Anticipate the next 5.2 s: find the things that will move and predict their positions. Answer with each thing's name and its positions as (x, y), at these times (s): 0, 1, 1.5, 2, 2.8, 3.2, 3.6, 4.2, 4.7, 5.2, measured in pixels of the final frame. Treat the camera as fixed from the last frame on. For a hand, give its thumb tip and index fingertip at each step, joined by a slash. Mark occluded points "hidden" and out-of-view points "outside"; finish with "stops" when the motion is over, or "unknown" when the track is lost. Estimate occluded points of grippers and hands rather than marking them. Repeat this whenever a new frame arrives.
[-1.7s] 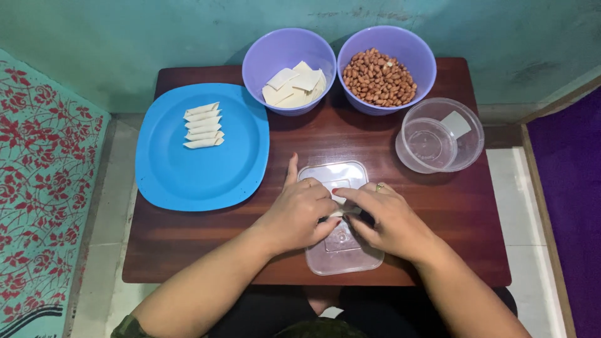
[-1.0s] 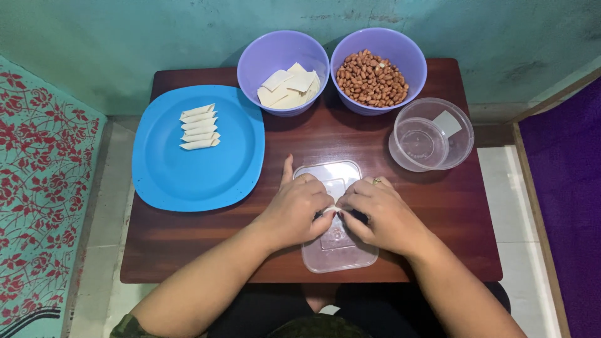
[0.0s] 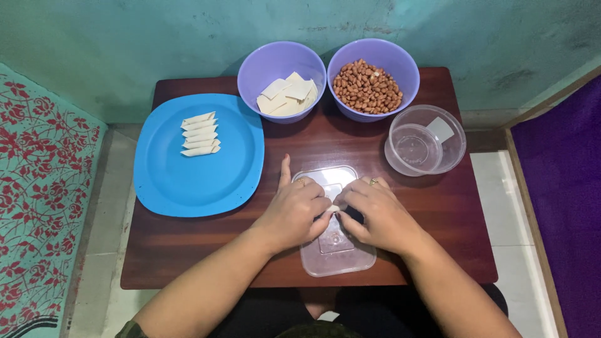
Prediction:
right hand: (339, 216)/(342, 207) (340, 209)/(340, 203) (354, 221)/(344, 207) (339, 221)/(341, 216) stops

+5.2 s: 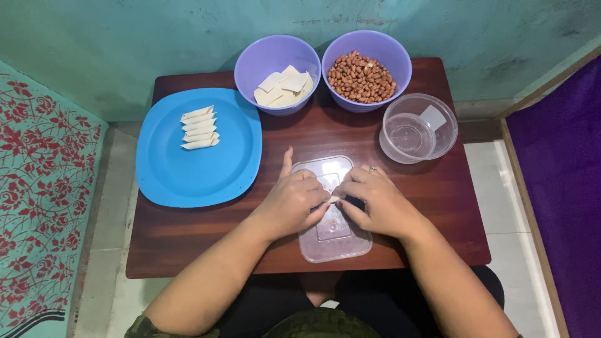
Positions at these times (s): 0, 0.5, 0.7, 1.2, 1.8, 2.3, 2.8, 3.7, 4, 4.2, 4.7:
right hand: (339, 205)/(340, 199) (339, 204)/(337, 196) (340, 203)/(339, 194) (339, 200)/(337, 192) (337, 202)/(335, 194) (337, 199)/(336, 193) (338, 198)/(337, 194) (337, 202)/(337, 195) (337, 199)/(337, 194) (338, 199)/(338, 192) (339, 194)/(336, 187)

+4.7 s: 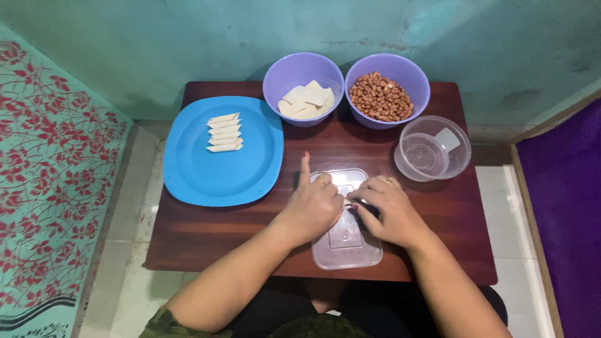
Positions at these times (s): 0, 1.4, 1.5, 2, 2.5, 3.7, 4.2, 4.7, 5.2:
rolled white pastry wrapper: (344, 203) (227, 153) stops
left hand: (344, 204)/(336, 202) (227, 156)/(226, 148) (227, 155)/(225, 150) (225, 150)/(224, 149) (223, 152)/(223, 149) (224, 153)/(227, 151) (223, 155)/(226, 155) (224, 150)/(226, 148) (204, 127)/(206, 122)

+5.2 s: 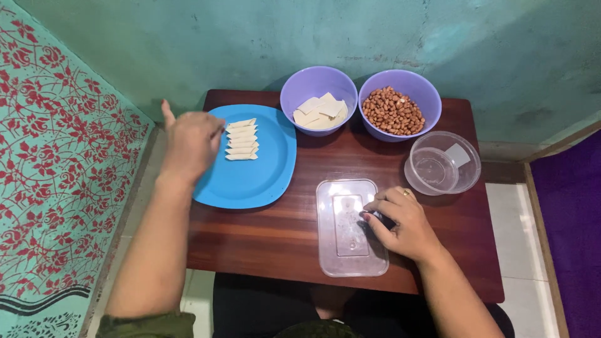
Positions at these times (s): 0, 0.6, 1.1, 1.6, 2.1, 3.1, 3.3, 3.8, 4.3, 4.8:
square white pastry wrapper: hidden hidden hidden (315, 101) (316, 103) (359, 189) (359, 226) (352, 232) (351, 229) (350, 225)
left hand: (221, 133)/(224, 128) (267, 145)/(251, 121) (306, 111)/(312, 104) (301, 107)/(312, 104) (306, 108)/(313, 101) (337, 179)/(358, 170) (344, 214)/(359, 206) (351, 215)/(358, 208) (333, 229)/(341, 216) (336, 216)/(340, 209)
right hand: (364, 214)/(366, 211) (364, 216)/(366, 213) (367, 215)/(371, 213) (367, 216)/(370, 213) (368, 216)/(370, 213) (377, 207)/(376, 195) (370, 226)/(368, 196) (362, 240)/(359, 225) (391, 250)/(368, 221) (390, 248)/(366, 221)

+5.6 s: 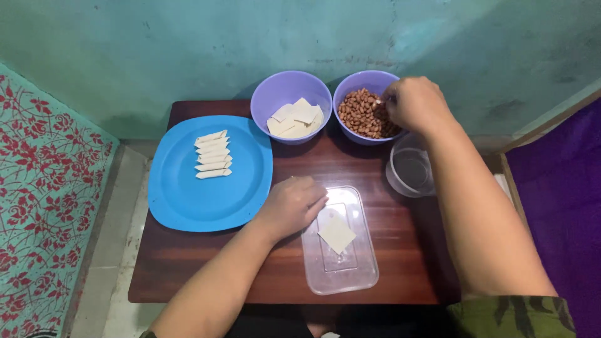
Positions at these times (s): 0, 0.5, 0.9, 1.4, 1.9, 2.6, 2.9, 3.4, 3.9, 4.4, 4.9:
square white pastry wrapper: (336, 235) (336, 235) (336, 235) (336, 235) (337, 240) (339, 240) (338, 245) (339, 265) (340, 265) (337, 261) (338, 258)
single brown peanut: hidden hidden hidden hidden (340, 242) (338, 242) (336, 247) (336, 266) (336, 267) hidden hidden
left hand: (326, 199)/(323, 198) (328, 200)/(327, 199) (322, 203)/(323, 199) (330, 256)/(337, 241) (334, 259)/(335, 241) (321, 244)/(328, 235) (321, 249)/(328, 242) (329, 276)/(329, 269) (339, 270)/(327, 272) (337, 268)/(327, 273) (337, 258)/(329, 255)
right hand: (390, 104)/(386, 102) (364, 102)/(361, 99) (378, 151)/(376, 147) (350, 250)/(345, 246) (347, 248)/(341, 238) (362, 241)/(353, 230) (363, 248)/(357, 242) (361, 271)/(356, 260) (358, 272)/(354, 257) (343, 278)/(340, 265) (343, 268)/(340, 262)

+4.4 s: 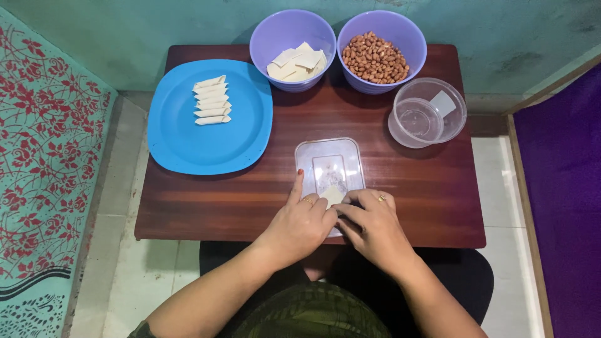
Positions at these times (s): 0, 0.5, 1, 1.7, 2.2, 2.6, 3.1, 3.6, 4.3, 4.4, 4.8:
left hand: (334, 212)/(324, 216) (334, 204)/(327, 201) (333, 205)/(326, 205) stops
right hand: (339, 223)/(336, 211) (340, 214)/(337, 209) (342, 214)/(340, 212) (341, 217)/(341, 210) (341, 221)/(339, 215) (340, 217)/(338, 212) (347, 214)/(339, 208) (351, 211)/(338, 206) (339, 212)/(342, 210) (338, 213)/(343, 210) (351, 205)/(338, 205)

